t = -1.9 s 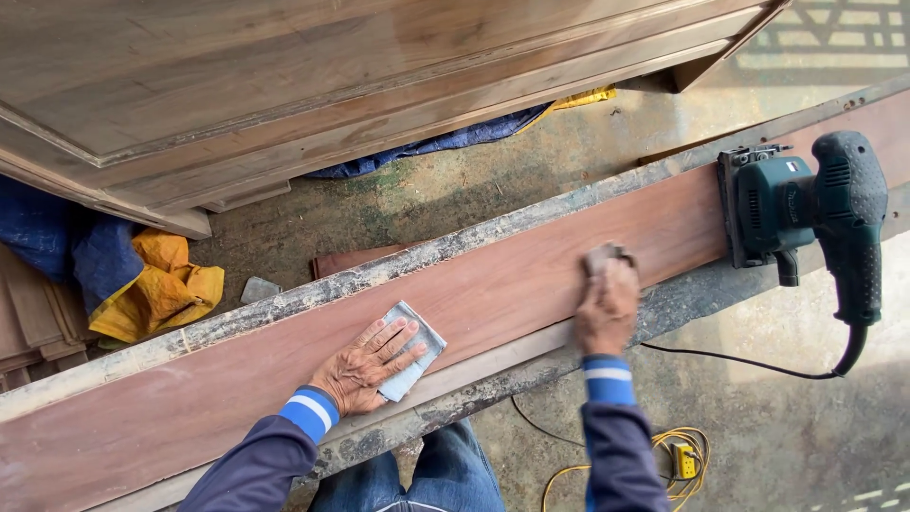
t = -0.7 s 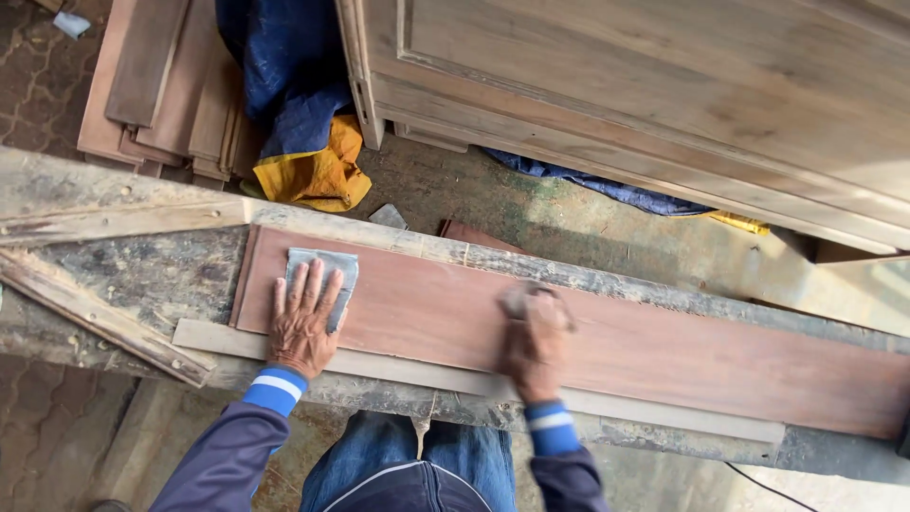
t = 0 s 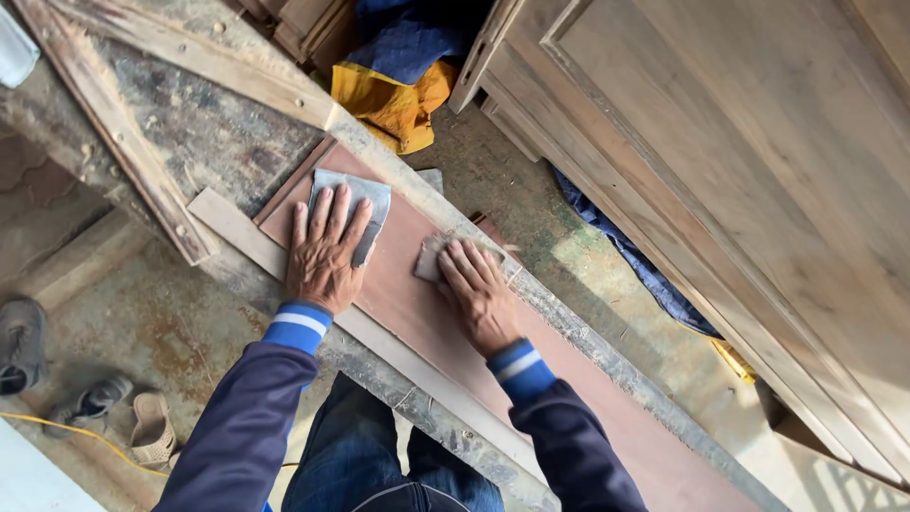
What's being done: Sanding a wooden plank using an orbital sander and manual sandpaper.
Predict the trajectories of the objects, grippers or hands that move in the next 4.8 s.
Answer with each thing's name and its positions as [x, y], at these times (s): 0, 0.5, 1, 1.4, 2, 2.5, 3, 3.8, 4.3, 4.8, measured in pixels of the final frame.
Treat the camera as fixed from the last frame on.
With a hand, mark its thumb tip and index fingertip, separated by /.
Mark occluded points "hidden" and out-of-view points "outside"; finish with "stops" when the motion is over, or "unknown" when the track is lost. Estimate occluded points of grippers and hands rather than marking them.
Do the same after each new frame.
folded light blue-grey sandpaper: [350, 216] [347, 216] [343, 216] [344, 218] [345, 223] [343, 221] [345, 224] [442, 258] [411, 249] [454, 275]
small worn brown sandpaper: [458, 260] [471, 291] [489, 308] [514, 347] [506, 347] [476, 323] [455, 313] [599, 392] [664, 444] [699, 463]
left hand: [367, 245]/[363, 201] [358, 257]/[360, 204] [355, 261]/[355, 204] [351, 258]/[355, 204] [357, 261]/[355, 207] [354, 259]/[353, 209] [354, 262]/[355, 211] [442, 268]/[446, 247] [441, 277]/[443, 244] [486, 304]/[498, 269]
right hand: [451, 291]/[451, 256] [465, 315]/[464, 283] [484, 334]/[483, 302] [509, 372]/[505, 341] [499, 362]/[492, 334] [473, 343]/[463, 314] [462, 340]/[450, 308] [584, 409]/[598, 387] [647, 457]/[666, 441] [678, 471]/[697, 455]

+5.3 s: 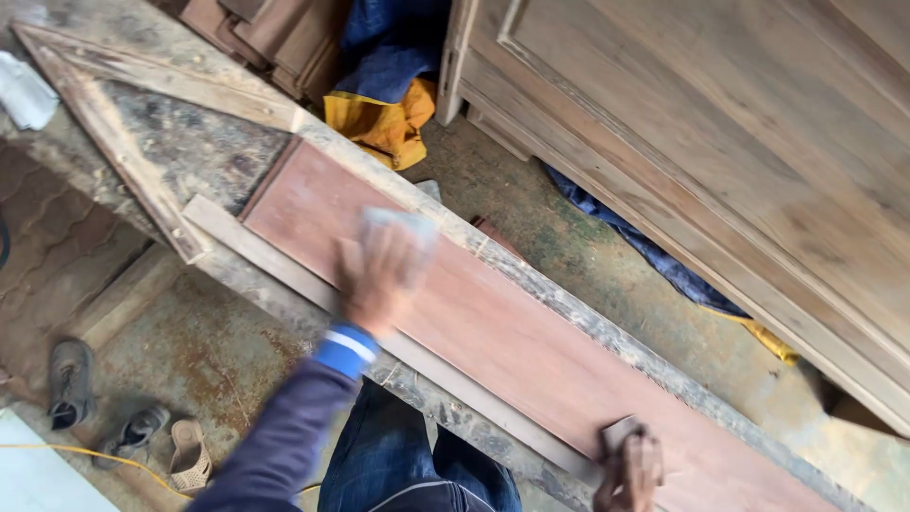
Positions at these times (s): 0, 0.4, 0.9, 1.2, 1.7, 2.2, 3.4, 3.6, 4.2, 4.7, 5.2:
folded light blue-grey sandpaper: [397, 246] [293, 182] [297, 176] [291, 183] [292, 184] [292, 183] [295, 183] [293, 184] [292, 186] [298, 190] [300, 254]
small worn brown sandpaper: [628, 441] [419, 302] [369, 281] [421, 353] [397, 341] [398, 323] [494, 312] [390, 219] [371, 199] [420, 240] [370, 261]
left hand: [419, 266]/[408, 228] [320, 206]/[306, 167] [321, 212]/[303, 162] [308, 225]/[297, 170] [306, 228]/[297, 170] [307, 224]/[298, 168] [310, 223]/[304, 167] [307, 222]/[301, 168] [306, 222]/[298, 169] [313, 232]/[305, 174] [311, 287]/[300, 241]
right hand: [620, 456]/[632, 439] [422, 337]/[411, 304] [365, 310]/[358, 277] [411, 376]/[410, 347] [382, 362]/[382, 333] [387, 348]/[391, 319] [482, 334]/[491, 306] [387, 244]/[390, 213] [361, 219]/[366, 192] [409, 261]/[417, 234] [373, 287]/[364, 258]

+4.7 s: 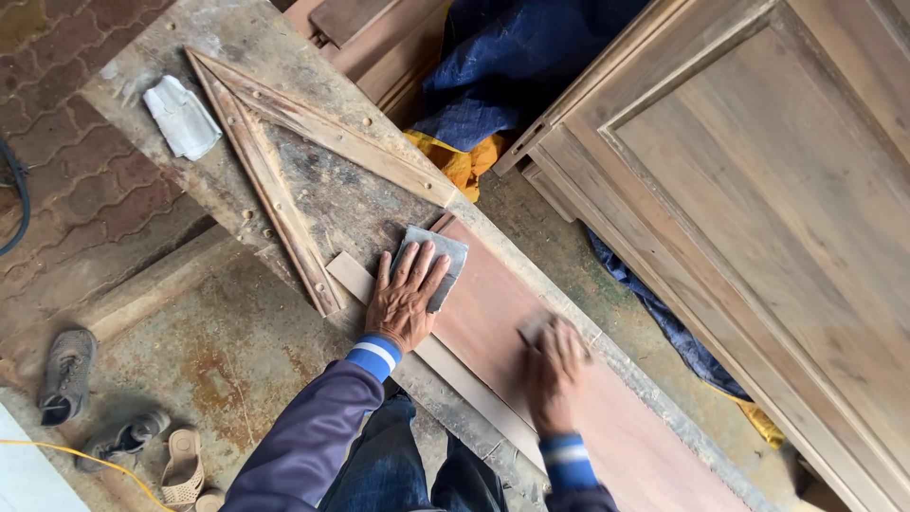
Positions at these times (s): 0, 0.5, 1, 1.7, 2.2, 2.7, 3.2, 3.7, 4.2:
folded light blue-grey sandpaper: [429, 267] [420, 331] [399, 344] [401, 343] [404, 340] [404, 337] [401, 337] [379, 312] [373, 302]
small worn brown sandpaper: [547, 334] [506, 354] [478, 332] [461, 294] [458, 293] [458, 297] [458, 299] [510, 361] [461, 316]
left hand: [434, 308]/[444, 255] [424, 363]/[427, 319] [412, 369]/[398, 329] [410, 372]/[402, 328] [413, 370]/[404, 328] [412, 366]/[402, 324] [410, 365]/[399, 323] [396, 337]/[377, 298] [386, 322]/[374, 285]
right hand: [533, 353]/[546, 329] [506, 379]/[503, 351] [477, 352]/[468, 324] [460, 316]/[457, 290] [460, 315]/[454, 290] [461, 318]/[453, 293] [460, 320]/[453, 295] [513, 381]/[501, 356] [470, 340]/[458, 313]

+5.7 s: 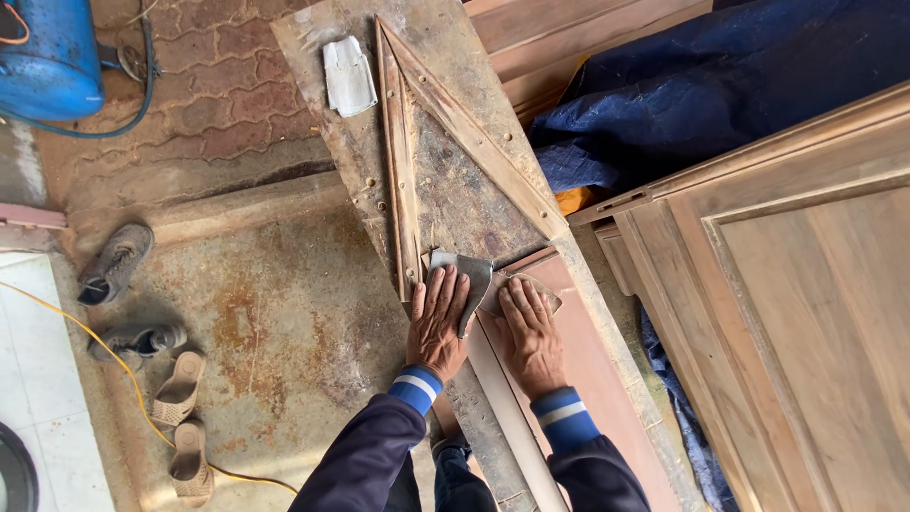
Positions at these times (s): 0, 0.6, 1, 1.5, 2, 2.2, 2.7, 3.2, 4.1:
small worn brown sandpaper: [520, 297] [525, 298] [515, 313] [510, 311] [509, 303] [513, 342] [518, 322] [514, 310] [555, 433]
right hand: [501, 322]/[506, 291] [501, 317]/[510, 288] [498, 335]/[500, 304] [491, 336]/[492, 304] [489, 331]/[484, 297] [505, 371]/[502, 338] [510, 347]/[506, 315] [500, 338]/[494, 304] [536, 455]/[541, 421]

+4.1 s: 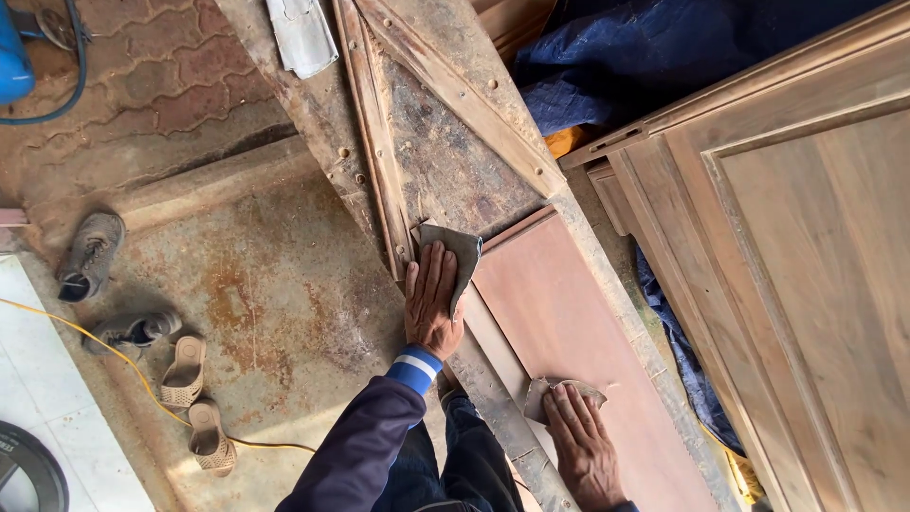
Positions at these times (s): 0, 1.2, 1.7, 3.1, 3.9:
folded light blue-grey sandpaper: [449, 265] [448, 269] [450, 268] [530, 221] [571, 332]
small worn brown sandpaper: [562, 400] [524, 347] [518, 254] [628, 373] [633, 411]
left hand: [462, 292]/[449, 253] [459, 293]/[448, 256] [460, 292]/[448, 256] [554, 254]/[551, 200] [559, 342]/[562, 335]
right hand: [545, 423]/[547, 389] [519, 376]/[510, 341] [509, 283]/[499, 252] [612, 392]/[623, 369] [619, 428]/[630, 404]

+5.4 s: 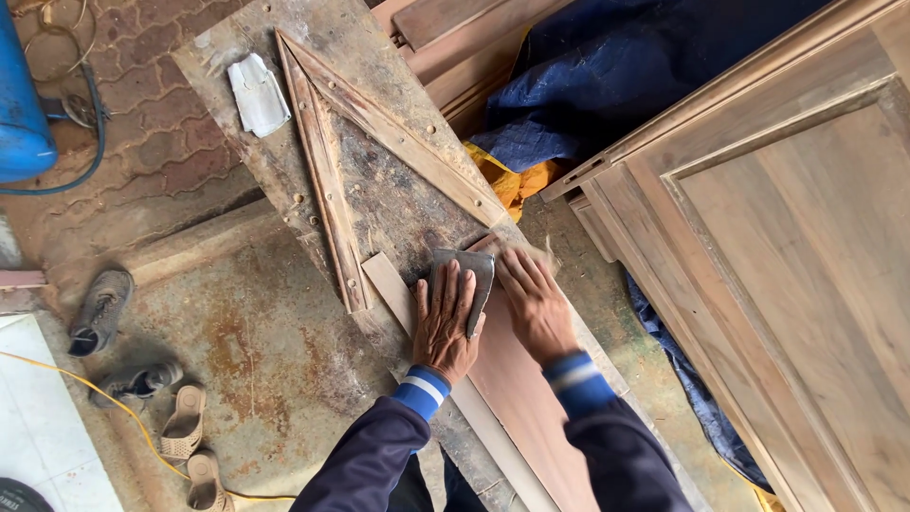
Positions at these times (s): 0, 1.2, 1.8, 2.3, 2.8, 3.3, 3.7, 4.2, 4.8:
folded light blue-grey sandpaper: [462, 289] [464, 289] [561, 337] [605, 386] [567, 371] [450, 297] [456, 288] [447, 281] [441, 277]
small worn brown sandpaper: [523, 266] [547, 338] [628, 476] [654, 465] [665, 459] [530, 303] [534, 313] [512, 282] [503, 267]
left hand: [480, 315]/[470, 274] [483, 314]/[473, 271] [552, 348]/[578, 332] [587, 400]/[625, 375] [543, 396]/[583, 366] [414, 303]/[466, 300] [424, 295]/[473, 294] [419, 298]/[465, 292] [416, 294]/[461, 288]
right hand: [509, 296]/[503, 263] [542, 360]/[543, 331] [613, 490]/[628, 472] [635, 477]/[654, 460] [648, 466]/[664, 451] [512, 317]/[533, 296] [515, 332]/[537, 308] [498, 313]/[511, 274] [479, 279]/[505, 260]

